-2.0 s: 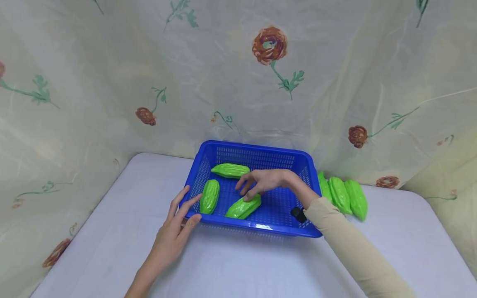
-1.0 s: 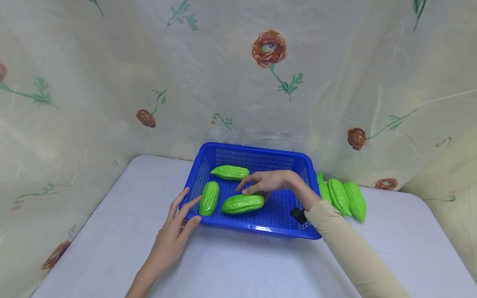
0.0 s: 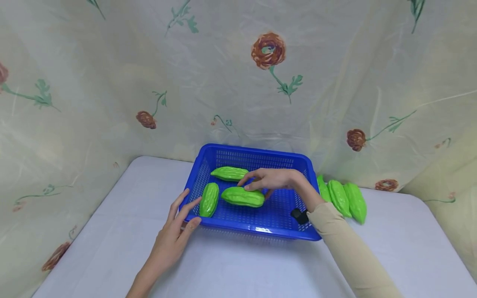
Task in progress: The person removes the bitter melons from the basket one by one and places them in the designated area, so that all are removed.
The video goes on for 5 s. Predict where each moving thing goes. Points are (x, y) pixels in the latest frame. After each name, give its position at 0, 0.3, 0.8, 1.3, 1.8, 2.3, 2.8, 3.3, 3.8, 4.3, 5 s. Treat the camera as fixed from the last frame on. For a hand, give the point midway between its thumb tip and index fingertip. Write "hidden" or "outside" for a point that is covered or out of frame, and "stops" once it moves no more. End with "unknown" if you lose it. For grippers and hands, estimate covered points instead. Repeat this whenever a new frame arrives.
green toy bitter melon: (243, 197) (243, 192) (259, 176) (297, 168) (338, 174) (367, 183) (371, 195) (374, 205) stops
right hand: (247, 185) (248, 180) (265, 166) (304, 160) (344, 168) (373, 179) unknown

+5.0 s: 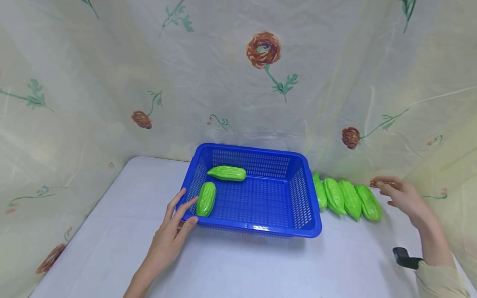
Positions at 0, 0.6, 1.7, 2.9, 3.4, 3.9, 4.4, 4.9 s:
green toy bitter melon: (227, 173) (227, 173) (227, 173) (224, 181) (224, 181) (224, 182) (228, 176) (237, 161)
right hand: (373, 180) (336, 159) (238, 160) (237, 172) (234, 175) (235, 175) (237, 169) (250, 155)

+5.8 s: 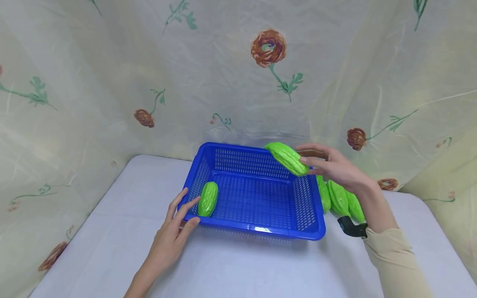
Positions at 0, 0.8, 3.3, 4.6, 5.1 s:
green toy bitter melon: (288, 159) (346, 159) hidden (392, 208) (392, 208)
right hand: (300, 154) (351, 160) unknown

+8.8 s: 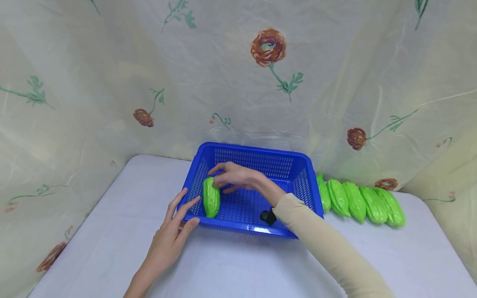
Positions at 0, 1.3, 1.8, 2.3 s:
green toy bitter melon: (212, 197) (223, 168) (258, 161) (305, 170)
right hand: (218, 178) (234, 147) (268, 141) (311, 150)

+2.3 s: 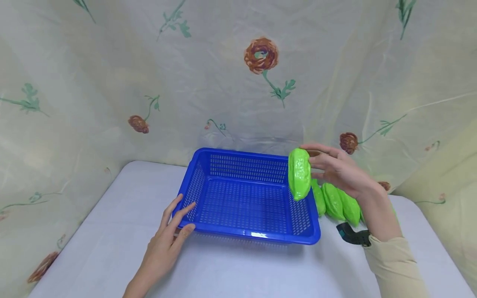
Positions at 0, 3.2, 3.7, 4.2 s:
green toy bitter melon: (299, 174) hidden hidden (401, 213)

